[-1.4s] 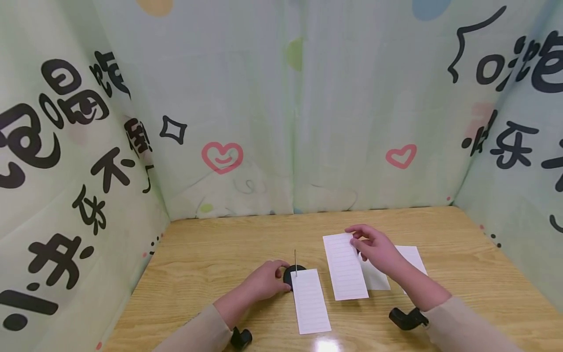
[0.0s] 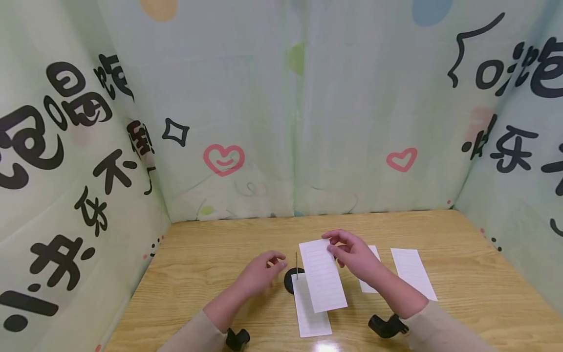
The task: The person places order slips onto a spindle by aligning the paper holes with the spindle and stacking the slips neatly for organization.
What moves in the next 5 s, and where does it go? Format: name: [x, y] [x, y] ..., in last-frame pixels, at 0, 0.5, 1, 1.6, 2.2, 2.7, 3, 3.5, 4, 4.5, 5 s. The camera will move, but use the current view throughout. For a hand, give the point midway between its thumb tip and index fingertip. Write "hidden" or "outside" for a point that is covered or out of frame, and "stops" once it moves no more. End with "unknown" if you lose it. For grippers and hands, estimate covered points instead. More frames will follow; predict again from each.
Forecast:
white lined order slip: [323, 275] [316, 277] [313, 279] [312, 278] [312, 278] [312, 278] [310, 279] [313, 281] [312, 286] [310, 295] [312, 303]
left hand: [294, 258] [300, 245] [306, 248] [305, 248] [305, 248] [304, 247] [304, 247] [303, 248] [304, 256] [303, 263] [302, 270]
right hand: [331, 241] [325, 243] [321, 244] [321, 244] [322, 244] [322, 245] [322, 246] [322, 247] [322, 253] [321, 261] [321, 269]

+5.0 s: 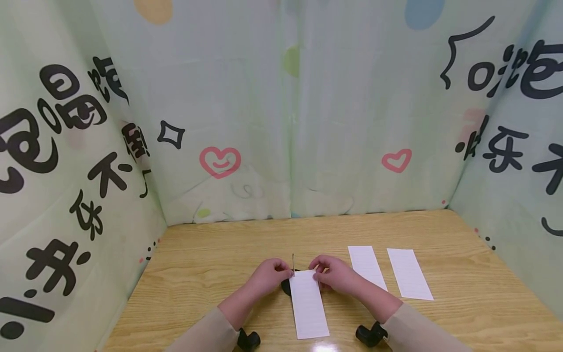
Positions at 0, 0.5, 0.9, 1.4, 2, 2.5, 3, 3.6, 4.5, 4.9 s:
right hand: [318, 270] [318, 274] [318, 275] [325, 269] [347, 260] [367, 251] [376, 248] [374, 251] [373, 247] [373, 245]

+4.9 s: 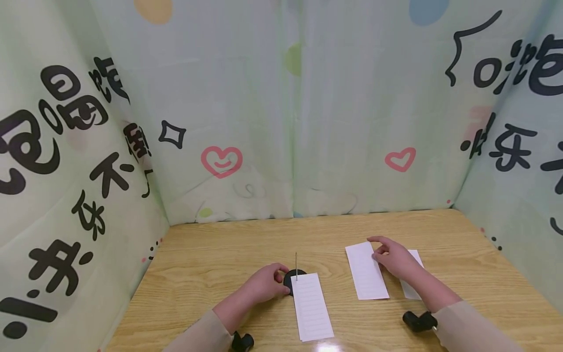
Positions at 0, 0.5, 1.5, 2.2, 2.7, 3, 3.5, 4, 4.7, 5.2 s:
white lined order slip: [367, 271] [361, 269] [345, 269] [330, 272] [321, 276] [318, 279] [315, 280] [312, 281] stops
left hand: [297, 279] [297, 279] [297, 279] [297, 278] [297, 277] [297, 270] [292, 245] [303, 245] stops
right hand: [376, 246] [370, 243] [354, 239] [340, 240] [330, 242] [328, 244] [326, 245] stops

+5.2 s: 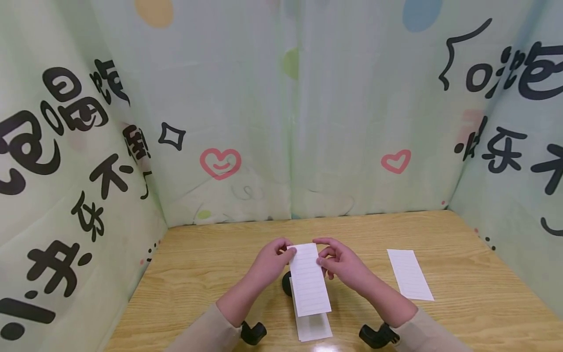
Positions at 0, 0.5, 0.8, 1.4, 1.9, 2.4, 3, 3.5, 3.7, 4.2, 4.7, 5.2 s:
white lined order slip: [310, 280] [308, 280] [308, 281] [308, 287] [310, 293] [310, 299] [311, 305] stops
left hand: [303, 248] [301, 248] [302, 249] [302, 256] [301, 261] [300, 268] [300, 273] [300, 276] [300, 276] [297, 276] stops
right hand: [321, 249] [320, 250] [320, 251] [320, 257] [320, 262] [319, 270] [318, 274] [318, 275] [318, 276] [325, 275] [347, 267] [371, 259]

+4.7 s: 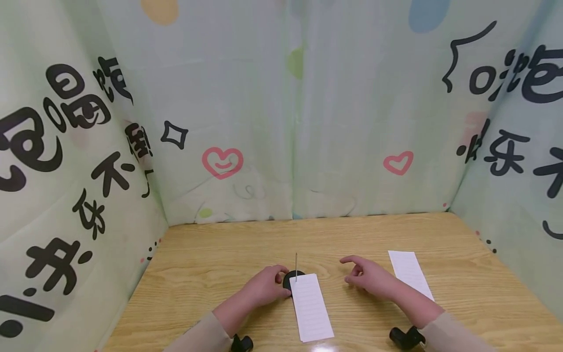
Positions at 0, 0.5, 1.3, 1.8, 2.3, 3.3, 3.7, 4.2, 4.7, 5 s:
white lined order slip: [411, 274] [411, 274] [411, 275] [411, 276] [409, 277] [404, 275] [397, 274] [384, 271] [369, 269] [361, 270]
right hand: [348, 268] [372, 260] [410, 252] [416, 255] [415, 256] [412, 250] [402, 249] [387, 245] [372, 242] [363, 242]

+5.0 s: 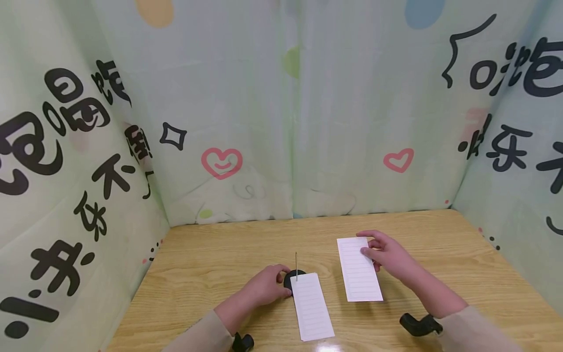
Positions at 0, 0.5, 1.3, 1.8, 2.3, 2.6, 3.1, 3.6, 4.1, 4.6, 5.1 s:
white lined order slip: [359, 269] [345, 270] [325, 273] [322, 275] [317, 276] [313, 277] stops
left hand: [299, 280] [299, 280] [299, 279] [294, 268] [293, 247] [300, 247] stops
right hand: [363, 241] [350, 240] [331, 242] [327, 244] [322, 245] [318, 247] stops

